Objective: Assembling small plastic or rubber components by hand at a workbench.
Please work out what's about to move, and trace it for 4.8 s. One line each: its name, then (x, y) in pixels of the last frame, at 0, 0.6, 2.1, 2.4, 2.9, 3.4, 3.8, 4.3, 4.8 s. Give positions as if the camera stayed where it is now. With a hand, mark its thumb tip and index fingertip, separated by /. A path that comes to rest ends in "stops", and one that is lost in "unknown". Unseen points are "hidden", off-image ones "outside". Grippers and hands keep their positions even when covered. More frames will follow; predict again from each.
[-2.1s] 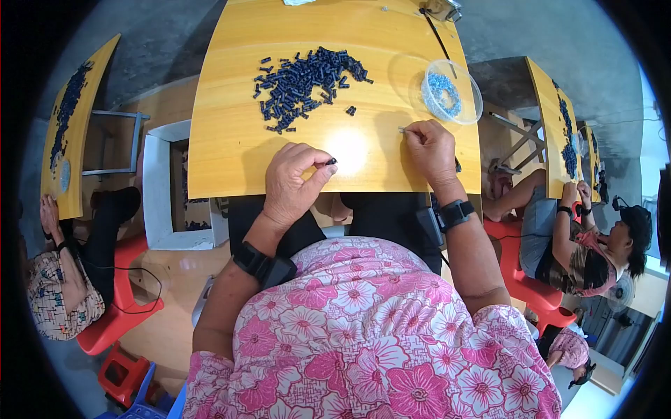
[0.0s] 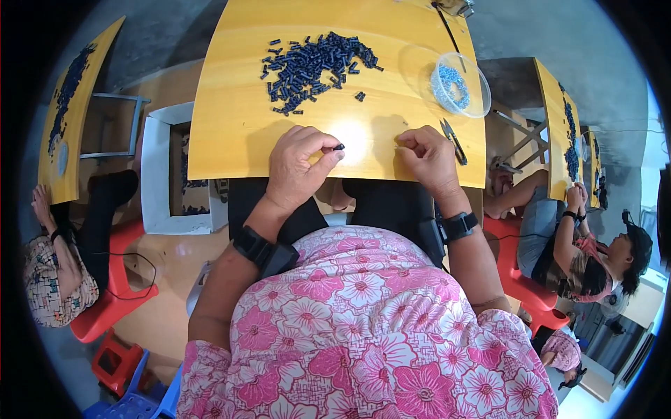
black plastic socket: (339, 148) (336, 147) (339, 142) (337, 142) (339, 139) (335, 137) (335, 149) (339, 153) (319, 124)
tiny pale blue insert: (398, 146) (393, 147) (344, 133) hidden hidden hidden hidden (304, 113) (335, 125)
left hand: (338, 152)/(333, 149) (336, 153)/(332, 150) (338, 149)/(333, 143) (335, 149)/(332, 142) (334, 146)/(330, 142) (332, 143)/(327, 140) (332, 154)/(327, 151) (335, 157)/(330, 156) (321, 131)/(315, 129)
right hand: (402, 149)/(402, 140) (399, 148)/(398, 145) (354, 138)/(347, 126) (343, 146)/(335, 133) (352, 141)/(348, 136) (353, 144)/(340, 133) (340, 125)/(337, 117) (314, 114)/(312, 109) (343, 133)/(344, 130)

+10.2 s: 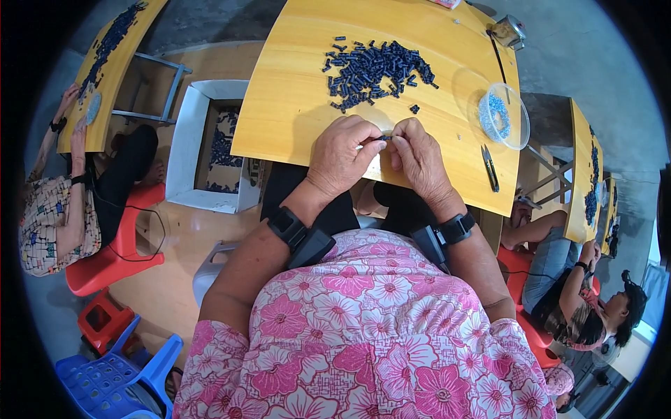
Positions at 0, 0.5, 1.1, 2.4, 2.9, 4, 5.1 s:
black plastic socket: (383, 138) (383, 140) (383, 139) (381, 150) (407, 185) (465, 198) (427, 197)
left hand: (378, 144)/(373, 139) (380, 145)/(374, 141) (378, 146)/(374, 142) (377, 157)/(377, 154) (403, 193)/(407, 187) (457, 203)/(459, 199) (424, 206)/(427, 203)
right hand: (397, 138)/(396, 139) (394, 141)/(398, 136) (391, 144)/(393, 135) (390, 149)/(389, 145) (415, 185)/(415, 175) (471, 205)/(472, 191) (437, 193)/(425, 191)

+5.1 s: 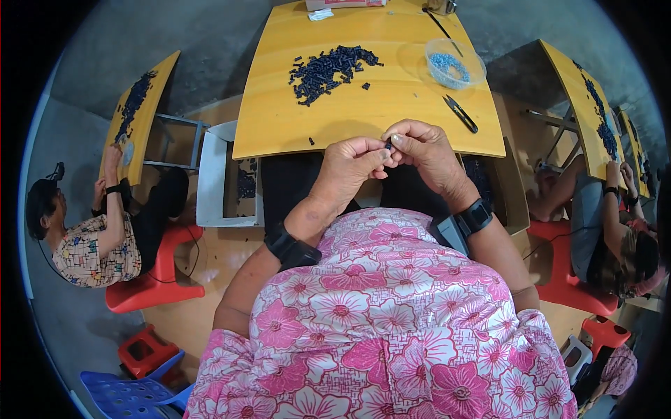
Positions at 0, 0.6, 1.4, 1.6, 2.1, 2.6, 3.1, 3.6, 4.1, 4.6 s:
black plastic socket: (388, 145) (382, 142) (375, 144) (373, 145) (376, 143) (378, 137) (384, 133) (440, 133) (461, 140) (451, 133)
left hand: (387, 153)/(393, 152) (379, 147)/(384, 146) (369, 150)/(369, 142) (368, 149)/(370, 141) (388, 148)/(388, 136) (386, 141)/(389, 134) (388, 137)/(390, 123) (376, 143)/(378, 122) (375, 144)/(376, 122) (383, 145)/(386, 121)
right hand: (393, 137)/(384, 141) (390, 137)/(382, 136) (381, 137)/(371, 151) (379, 138)/(371, 151) (376, 147)/(371, 145) (379, 141)/(376, 138) (385, 137)/(382, 132) (437, 144)/(437, 123) (454, 148)/(458, 129) (453, 133)/(442, 129)

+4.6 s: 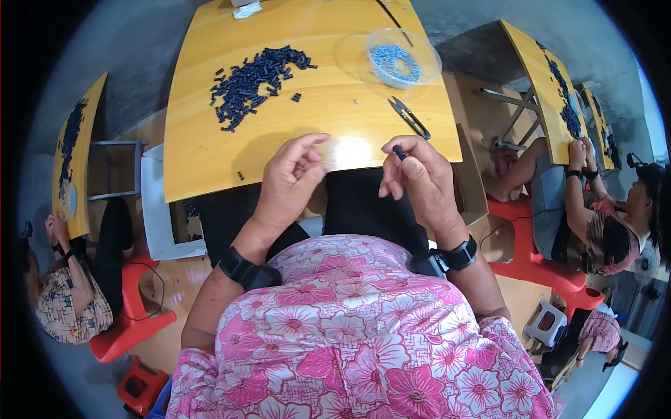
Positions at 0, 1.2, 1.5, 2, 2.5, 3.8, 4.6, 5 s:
black plastic socket: (399, 153) (381, 155) (445, 148) hidden hidden hidden hidden hidden
black plastic socket: (287, 76) (287, 76) (287, 76) (287, 76) (287, 76) (287, 76) (297, 79) (303, 95)
left hand: (321, 167)/(323, 138) (336, 169)/(347, 155) (324, 165)/(333, 153) (315, 157)/(322, 147) (279, 180)/(277, 176) (265, 144)/(264, 140) stops
right hand: (402, 155)/(389, 148) (398, 146)/(369, 161) (454, 148)/(430, 145) (488, 175)/(486, 172) (363, 141)/(357, 137) (308, 80)/(308, 72) (312, 92)/(308, 78) (315, 105)/(314, 106)

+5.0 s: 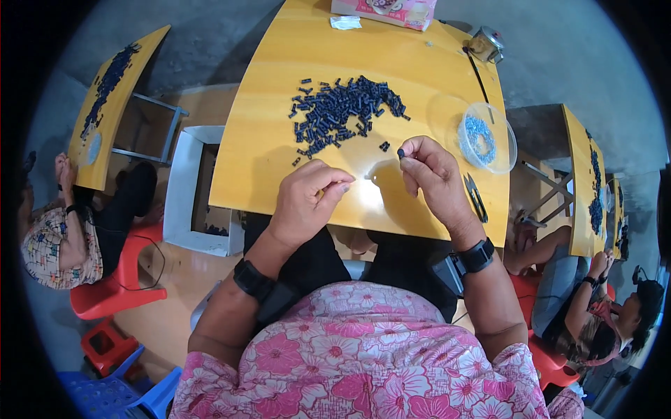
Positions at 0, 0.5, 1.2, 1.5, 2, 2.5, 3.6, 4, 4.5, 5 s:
black plastic socket: (402, 154) (393, 226) (391, 232) (390, 221) (382, 192) (385, 196) (400, 199) (400, 201) (405, 212) (404, 217)
tiny pale blue insert: (439, 169) (439, 169) (439, 169) (439, 169) (439, 169) (437, 169) (407, 207) (410, 208) (417, 212) (409, 215)
left hand: (342, 184)/(344, 182) (384, 222)/(383, 216) (381, 226)/(386, 229) (383, 224)/(383, 219) (378, 199)/(375, 194) (378, 202)/(378, 196) (396, 203)/(399, 203) (397, 203)/(400, 204) (397, 214)/(399, 211) (399, 219)/(402, 215)
right hand: (405, 164)/(402, 163) (399, 225)/(397, 216) (394, 229)/(393, 222) (394, 224)/(393, 217) (444, 174)/(445, 173) (444, 174)/(444, 174) (415, 206)/(414, 197) (413, 208)/(413, 199) (420, 207)/(420, 201) (415, 213)/(413, 204)

